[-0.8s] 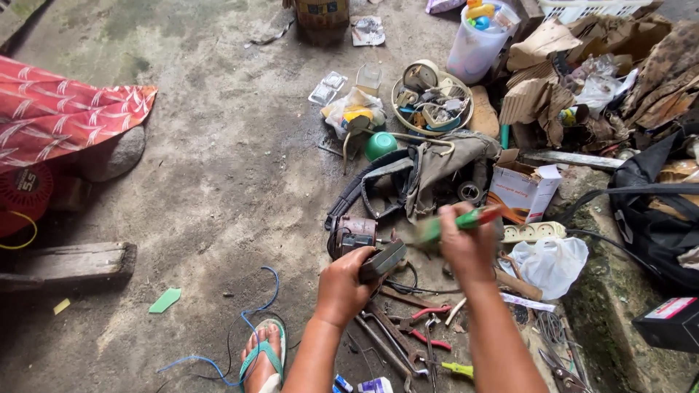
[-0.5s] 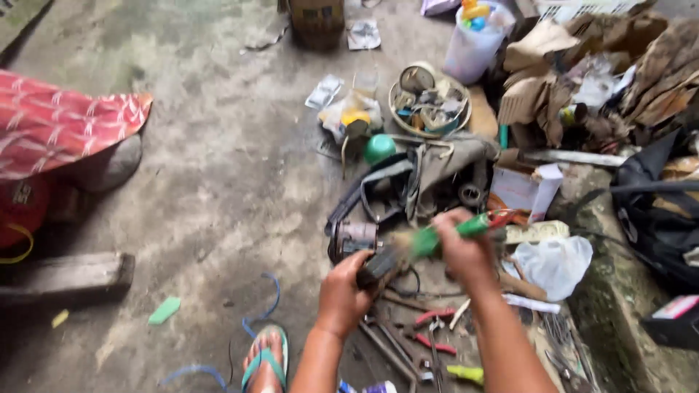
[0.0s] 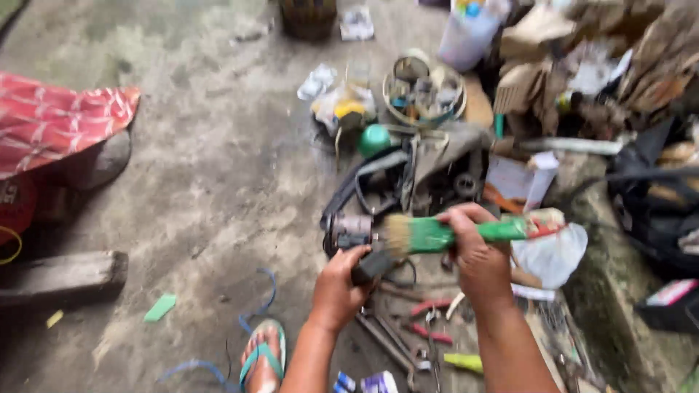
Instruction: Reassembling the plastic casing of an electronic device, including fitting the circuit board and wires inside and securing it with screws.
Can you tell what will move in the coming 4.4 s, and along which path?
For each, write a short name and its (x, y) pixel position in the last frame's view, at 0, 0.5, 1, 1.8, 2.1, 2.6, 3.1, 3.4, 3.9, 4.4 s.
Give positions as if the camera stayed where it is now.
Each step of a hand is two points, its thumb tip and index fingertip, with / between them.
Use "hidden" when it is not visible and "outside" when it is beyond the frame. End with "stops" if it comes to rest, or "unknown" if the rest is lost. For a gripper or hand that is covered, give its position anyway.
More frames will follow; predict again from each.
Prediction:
green-handled paintbrush: (472, 231) (471, 229) (483, 233) (421, 252) (451, 237) (433, 238) (483, 266) (522, 354) (527, 379) (520, 367)
dark grey plastic device casing: (374, 265) (370, 259) (350, 258) (379, 287) (371, 280) (382, 262) (449, 278) (475, 368) (474, 389) (462, 368)
left hand: (376, 278)/(369, 249) (368, 278)/(366, 248) (349, 275)/(336, 247) (380, 267)/(369, 260) (379, 268)/(371, 255) (391, 260)/(384, 240) (447, 276)/(449, 237) outside/(462, 296) outside/(459, 306) outside/(439, 287)
right hand: (453, 211)/(441, 224) (460, 215)/(459, 221) (462, 208)/(451, 224) (388, 235)/(388, 244) (430, 218)/(423, 228) (407, 239)/(404, 223) (445, 304)/(449, 226) outside/(470, 297) outside/(470, 311) outside/(457, 303)

